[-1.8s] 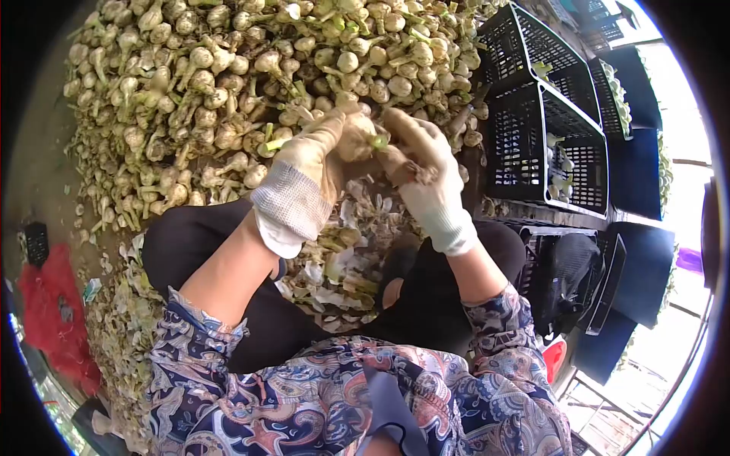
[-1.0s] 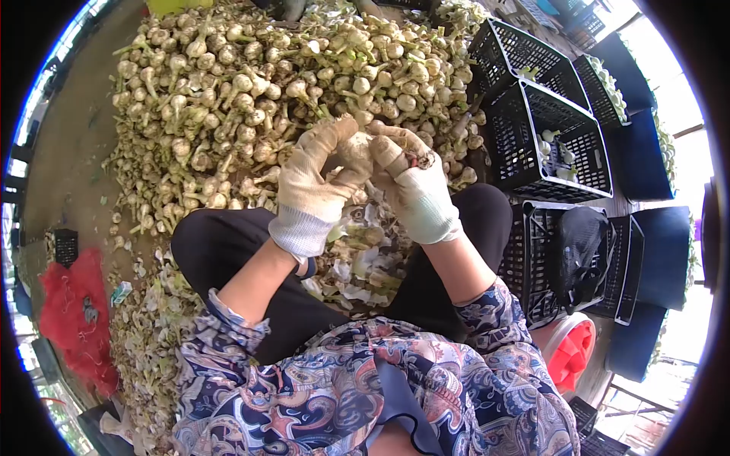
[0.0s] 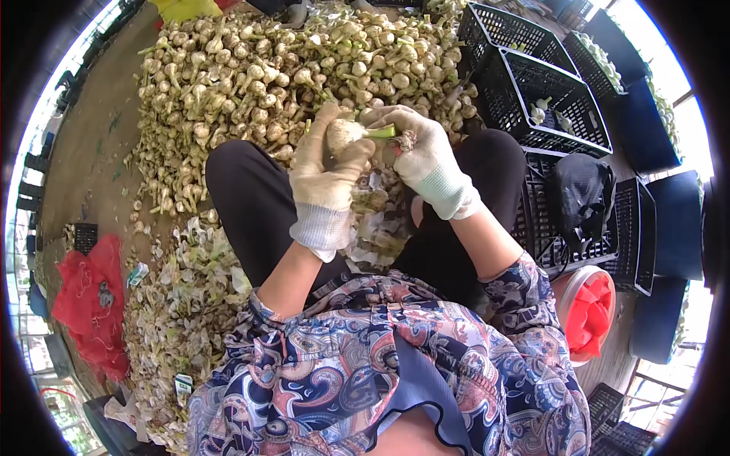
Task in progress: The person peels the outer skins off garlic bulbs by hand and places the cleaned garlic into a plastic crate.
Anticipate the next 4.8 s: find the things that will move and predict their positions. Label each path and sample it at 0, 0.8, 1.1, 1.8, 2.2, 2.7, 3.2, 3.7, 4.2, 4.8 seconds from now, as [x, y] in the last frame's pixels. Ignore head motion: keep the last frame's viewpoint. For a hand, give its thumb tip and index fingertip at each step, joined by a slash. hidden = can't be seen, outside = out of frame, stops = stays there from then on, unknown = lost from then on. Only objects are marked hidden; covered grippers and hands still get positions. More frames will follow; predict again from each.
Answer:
garlic bulb with green stem: [346, 137] [378, 64] [364, 74] [354, 77] [359, 75] [353, 70] [348, 76] [344, 91] [326, 83] [305, 75]
small knife with wrapped handle: [405, 140] [455, 52] [433, 59] [382, 79] [395, 70] [392, 62] [370, 73] hidden hidden [377, 49]
left hand: [356, 140]/[338, 107] [384, 67]/[380, 48] [372, 82]/[365, 59] [358, 86]/[355, 63] [362, 86]/[358, 62] [346, 57]/[352, 53] [340, 56]/[347, 56] [327, 58]/[350, 62] [347, 73]/[347, 75] [274, 57]/[308, 46]
right hand: [371, 148]/[371, 127] [421, 60]/[412, 58] [394, 116]/[384, 115] [369, 75]/[368, 68] [373, 74]/[374, 69] [370, 67]/[369, 64] [342, 78]/[350, 69] [356, 98]/[348, 90] [357, 94]/[361, 86] [346, 52]/[344, 55]

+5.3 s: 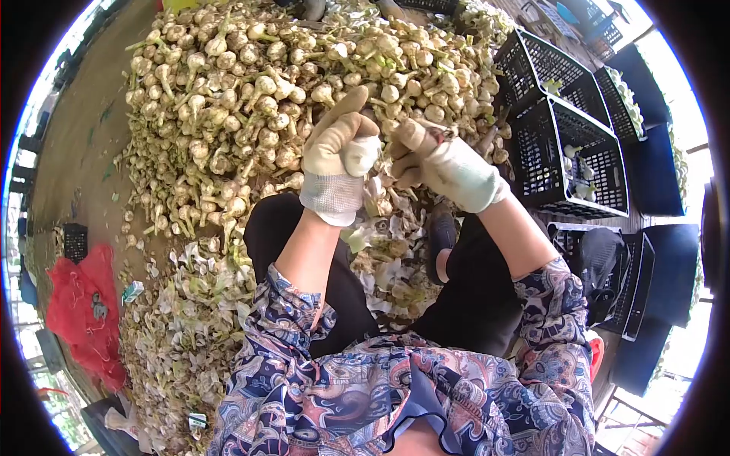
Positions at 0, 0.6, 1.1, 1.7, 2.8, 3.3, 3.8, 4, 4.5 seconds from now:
garlic bulb with green stem: [360, 155] [381, 165] [397, 200] [397, 125] [415, 150] [444, 159] [636, 149] hidden hidden
small knife with wrapped handle: [440, 135] [440, 153] [447, 149] [440, 190] [449, 143] [455, 173] hidden hidden hidden
left hand: [351, 116]/[361, 97] [382, 127]/[390, 96] [386, 137]/[422, 142] [399, 143]/[414, 128] [399, 117]/[425, 140] [446, 140]/[456, 134] [423, 139]/[428, 125] [407, 100]/[382, 30] unknown
right hand: [400, 125]/[393, 149] [408, 155]/[402, 133] [414, 168]/[408, 170] [427, 191]/[413, 187] [436, 137]/[429, 124] [454, 160]/[441, 128] [585, 154]/[580, 137] [693, 236]/[682, 165] unknown

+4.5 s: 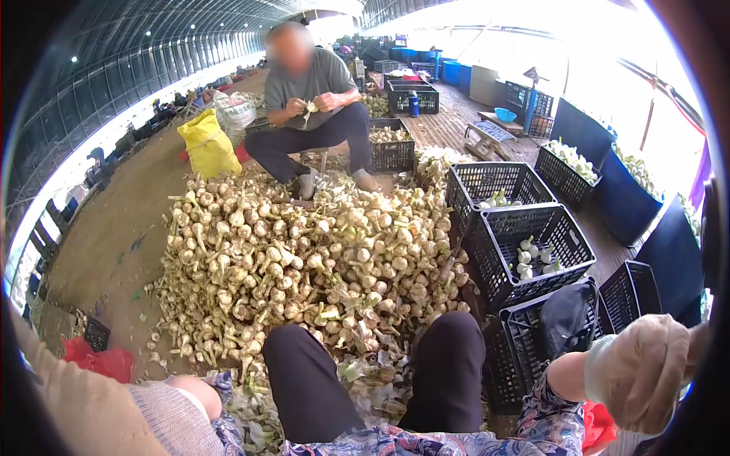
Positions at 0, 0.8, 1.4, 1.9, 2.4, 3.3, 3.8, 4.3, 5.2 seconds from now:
garlic bulb with green stem: hidden hidden hidden hidden hidden hidden hidden [393, 277] [352, 281]

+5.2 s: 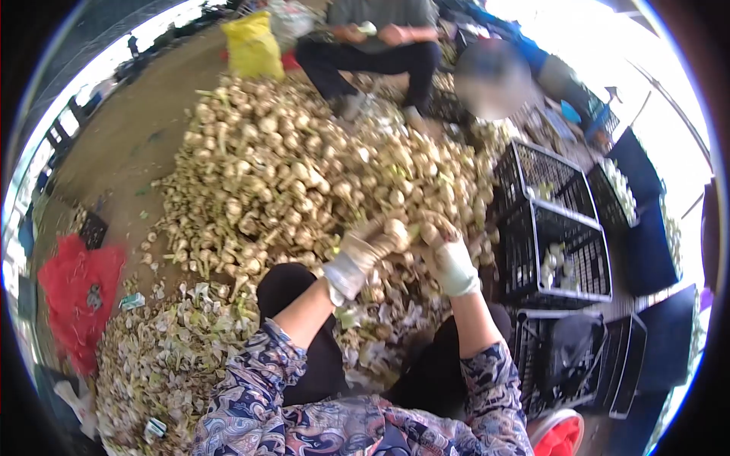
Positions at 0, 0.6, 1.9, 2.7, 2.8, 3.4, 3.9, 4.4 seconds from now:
garlic bulb with green stem: [395, 234] [406, 218] [405, 240] [380, 229] [369, 216] [401, 234] [406, 239] [390, 233]
small knife with wrapped handle: hidden [443, 230] hidden hidden hidden [445, 238] [433, 250] [464, 237]
left hand: [399, 235]/[400, 212] [405, 228]/[405, 203] [402, 238]/[407, 226] [384, 234]/[392, 216] [378, 228]/[381, 200] [407, 253]/[406, 218] [411, 256]/[411, 224] [386, 215]/[400, 217]
right hand: [427, 224]/[415, 215] [423, 212]/[417, 212] [420, 241]/[413, 232] [443, 235]/[439, 230] [408, 288]/[395, 278] [420, 230]/[417, 228] [422, 241]/[422, 234] [445, 226]/[435, 226]

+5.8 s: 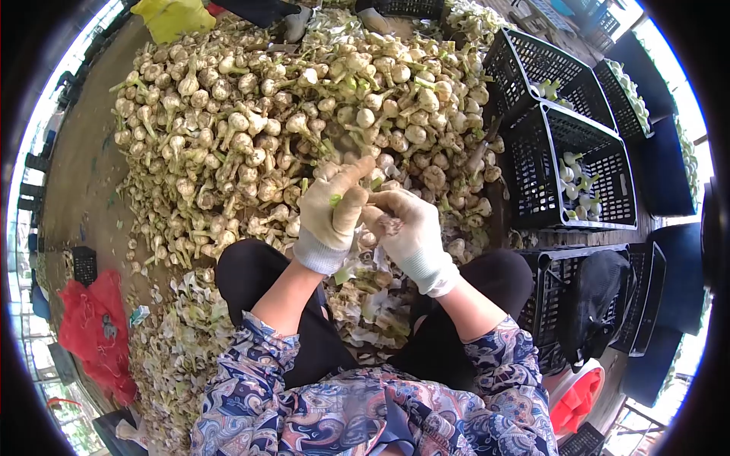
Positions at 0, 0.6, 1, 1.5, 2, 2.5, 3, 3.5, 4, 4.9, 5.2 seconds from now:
garlic bulb with green stem: hidden hidden hidden hidden hidden [377, 160] [371, 186] [394, 196] [387, 193] [376, 194] [373, 205]
small knife with wrapped handle: [390, 226] [388, 223] hidden hidden hidden hidden [458, 202] [446, 201] [443, 204] [434, 213] [493, 180]
left hand: [359, 192]/[363, 164] [364, 191]/[361, 162] [313, 164]/[337, 159] [342, 169]/[358, 152] [299, 152]/[316, 149] [324, 164]/[328, 159] [390, 203]/[374, 164] [404, 218]/[391, 167] [404, 214]/[388, 166] [396, 204]/[388, 180] [368, 218]/[384, 175]
right hand: [365, 207]/[367, 202] [368, 209]/[368, 208] [394, 184]/[394, 186] [359, 226]/[377, 175] [417, 194]/[415, 191] [372, 172]/[379, 160] [419, 186]/[416, 172] [413, 183]/[407, 178] [409, 187]/[407, 178] [398, 215]/[397, 204] [445, 193]/[438, 186]

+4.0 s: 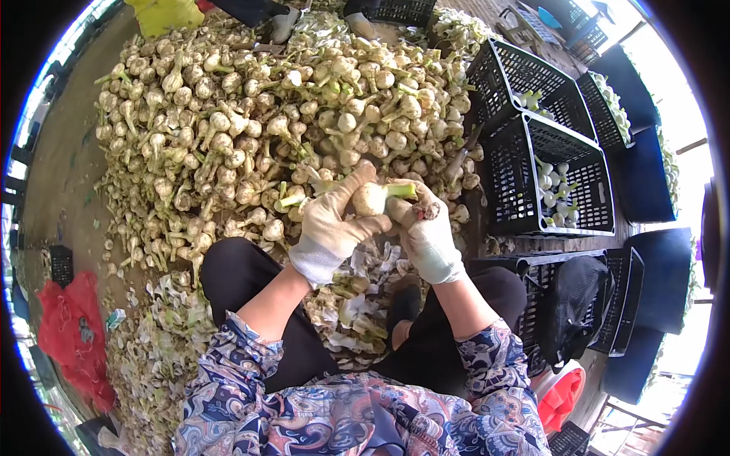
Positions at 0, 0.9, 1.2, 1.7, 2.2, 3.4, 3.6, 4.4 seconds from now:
garlic bulb with green stem: [370, 198] [359, 200] [357, 210] [360, 206] [357, 197] [555, 150] hidden hidden
small knife with wrapped handle: [425, 211] [416, 220] [476, 188] [416, 210] hidden hidden hidden [389, 257]
left hand: [387, 220]/[371, 172] [379, 210]/[371, 186] [353, 224]/[368, 181] [372, 227]/[365, 180] [374, 205]/[370, 168] [296, 157]/[309, 150] [290, 159]/[303, 158] [354, 201]/[370, 197]
right hand: [393, 194]/[390, 184] [381, 221]/[379, 210] [428, 200]/[421, 192] [380, 202]/[376, 201] [379, 220]/[377, 206] [393, 195]/[388, 195] [347, 241]/[349, 233] [371, 236]/[391, 205]

